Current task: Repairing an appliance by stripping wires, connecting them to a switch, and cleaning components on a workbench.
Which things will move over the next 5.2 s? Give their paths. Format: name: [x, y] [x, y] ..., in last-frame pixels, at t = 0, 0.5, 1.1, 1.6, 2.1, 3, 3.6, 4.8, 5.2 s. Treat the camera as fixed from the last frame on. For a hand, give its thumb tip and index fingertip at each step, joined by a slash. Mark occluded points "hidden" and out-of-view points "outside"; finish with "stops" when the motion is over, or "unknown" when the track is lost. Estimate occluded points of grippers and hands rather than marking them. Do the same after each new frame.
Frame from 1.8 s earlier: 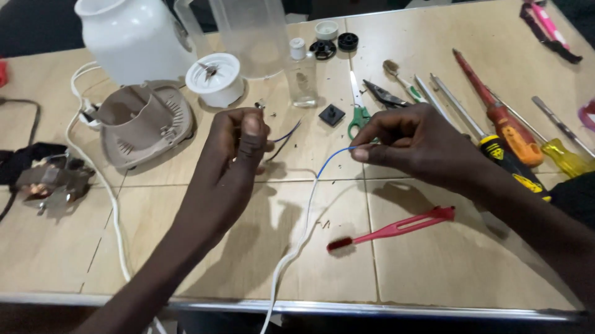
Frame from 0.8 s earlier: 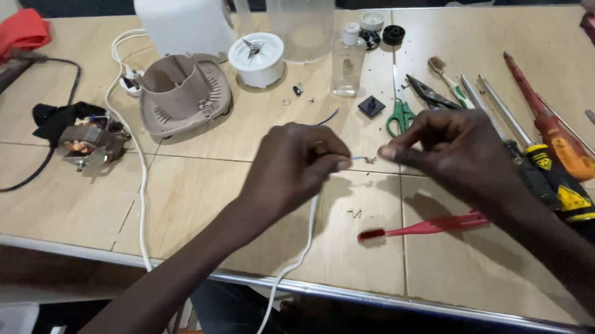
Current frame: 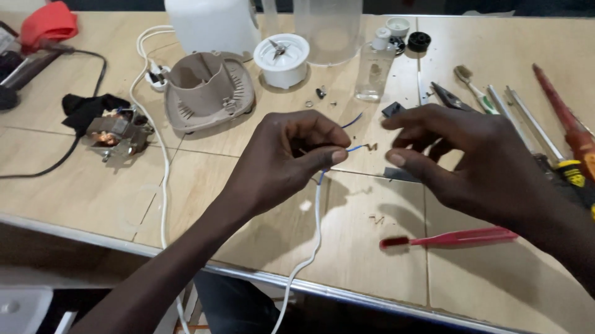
white power cord: [318, 227] [331, 229] [344, 233] [333, 219] [327, 219] [329, 223] [331, 228] [315, 220] [314, 221]
black cloth: outside outside outside outside outside outside [442, 141] [517, 109] [469, 111]
left hand: [348, 152]/[347, 148] [317, 215]/[315, 159] [377, 170]/[390, 178] [395, 144]/[406, 151] [398, 151]/[409, 161] [398, 155]/[407, 168] [404, 167]/[407, 181] [405, 153]/[397, 161] [403, 164]/[400, 170]
right hand: [390, 159]/[387, 133] [391, 151]/[391, 145] [449, 133]/[448, 129] outside unknown

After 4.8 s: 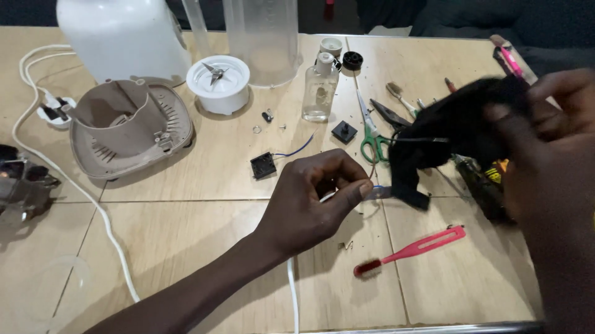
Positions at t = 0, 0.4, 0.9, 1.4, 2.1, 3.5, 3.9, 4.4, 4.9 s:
white power cord: [291, 274] [290, 274] [290, 265] [282, 277] [285, 280] [288, 282] [299, 278] [301, 268] [305, 271]
black cloth: [454, 130] [419, 136] [407, 167] [413, 163] [394, 164] [403, 164] [450, 142] [448, 130] [448, 130]
left hand: [372, 186]/[364, 193] [371, 197]/[368, 202] [368, 194]/[364, 196] [370, 176]/[378, 171] [367, 174]/[361, 184] [368, 177]/[362, 181] [374, 171]/[368, 172] [372, 176]/[379, 164] [379, 178]/[375, 177]
right hand: [499, 119]/[529, 99] [437, 137]/[472, 108] [389, 169]/[393, 155] [406, 160]/[404, 136] [374, 170]/[376, 168] [374, 169]/[386, 177] [434, 114]/[439, 109] [407, 173]/[404, 150] [392, 187]/[405, 178]

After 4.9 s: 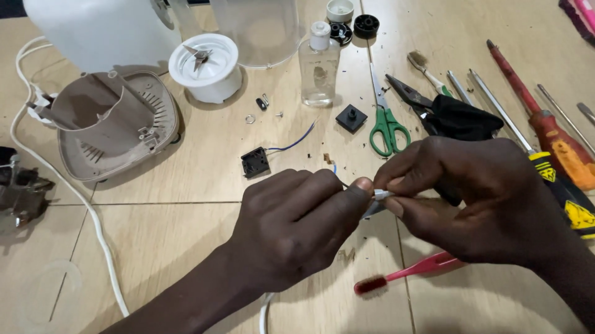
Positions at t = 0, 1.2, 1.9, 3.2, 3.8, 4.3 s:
white power cord: [264, 311] [255, 307] [251, 302] [256, 293] [253, 283] [255, 287]
black cloth: [462, 125] [462, 125] [486, 118] hidden [501, 101] [501, 101]
black needle-nose pliers: [415, 100] [415, 100] [415, 100] [435, 102] [404, 176] [398, 178]
left hand: [365, 195]/[361, 193] [329, 177]/[330, 177] [328, 183]/[333, 187] [326, 174]/[331, 169] [320, 171]/[334, 158] [310, 182]/[333, 168]
right hand: [387, 201]/[404, 190] [489, 77]/[504, 78] [552, 52]/[558, 46] [459, 111]/[469, 93] [424, 193]/[458, 182] [419, 189]/[452, 186]

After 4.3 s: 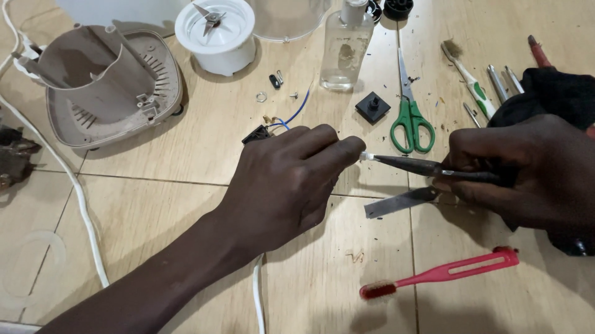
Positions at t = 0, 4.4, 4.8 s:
black needle-nose pliers: [439, 172] [457, 149] [454, 148]
right hand: [441, 186]/[478, 187] [453, 173]/[450, 160] [449, 173]/[450, 160]

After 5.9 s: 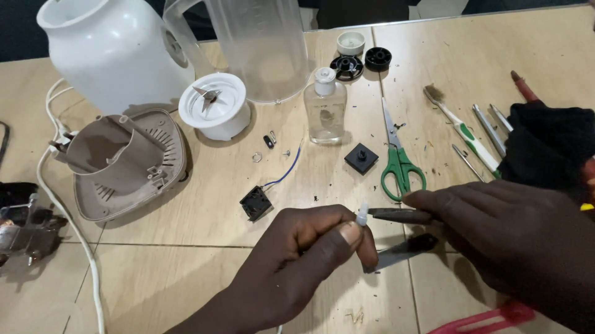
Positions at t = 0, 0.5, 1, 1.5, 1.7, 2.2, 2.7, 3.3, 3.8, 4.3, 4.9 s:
white power cord: [280, 328] [279, 330] [291, 333] outside outside outside outside [228, 331] [227, 333] outside outside
black needle-nose pliers: [416, 216] [419, 220] [409, 206] [440, 170] [428, 185] [424, 192] [444, 181] [437, 176] [435, 174] [432, 173] hidden
left hand: [357, 226]/[375, 266] [358, 227]/[376, 265] [351, 209]/[368, 241] [307, 233]/[330, 240] [229, 207]/[245, 214] [233, 207]/[212, 175] [176, 225]/[174, 212] [193, 230]/[181, 247] [177, 284]/[165, 272] [190, 272]/[185, 263] [102, 268]/[181, 245]
right hand: [440, 230]/[412, 197] [431, 231]/[419, 218] [426, 240]/[432, 222] [456, 210]/[443, 176] [428, 202]/[430, 189] [429, 216]/[450, 202] [450, 208]/[474, 194] [442, 202]/[465, 180] [445, 167]/[454, 167] [442, 174]/[457, 170] [296, 240]/[287, 199]

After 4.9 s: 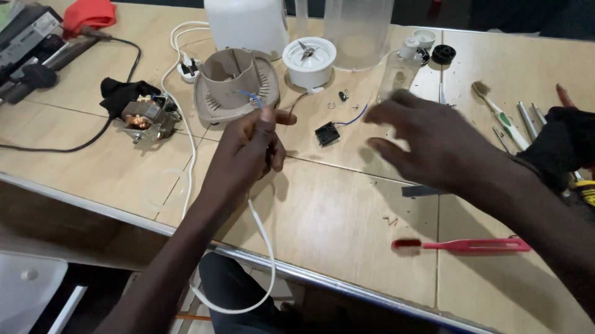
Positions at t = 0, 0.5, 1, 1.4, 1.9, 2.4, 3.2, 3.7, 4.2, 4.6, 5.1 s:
white power cord: [262, 227] [238, 238] [290, 218] [298, 211] [296, 216] [302, 201] [323, 205] [308, 216] [316, 217] [317, 217] [315, 202]
black switch housing with blue wire: [326, 135] [352, 127] [423, 143] [408, 153] [406, 151] [411, 150] stops
red toothbrush: [461, 245] [461, 245] [461, 245] [461, 245] [461, 245] [461, 245] [461, 245] [456, 252] [447, 171] [449, 167] [461, 171]
left hand: [270, 108]/[297, 124] [281, 123]/[295, 116] [383, 147]/[398, 159] [391, 140]/[392, 138] [387, 148]/[389, 146] [395, 133]/[395, 139] [429, 126]/[420, 132] [419, 141]/[419, 148] [420, 143]/[428, 143] [419, 147]/[424, 147] [411, 119]/[415, 123]
right hand: [369, 144]/[365, 121] [359, 141]/[348, 114] [428, 161]/[421, 128] [413, 169]/[409, 140] [409, 169]/[408, 142] [409, 169]/[409, 139] outside [482, 253]/[473, 248] [468, 195]/[462, 176] [465, 196]/[463, 168] [483, 204]/[489, 182]

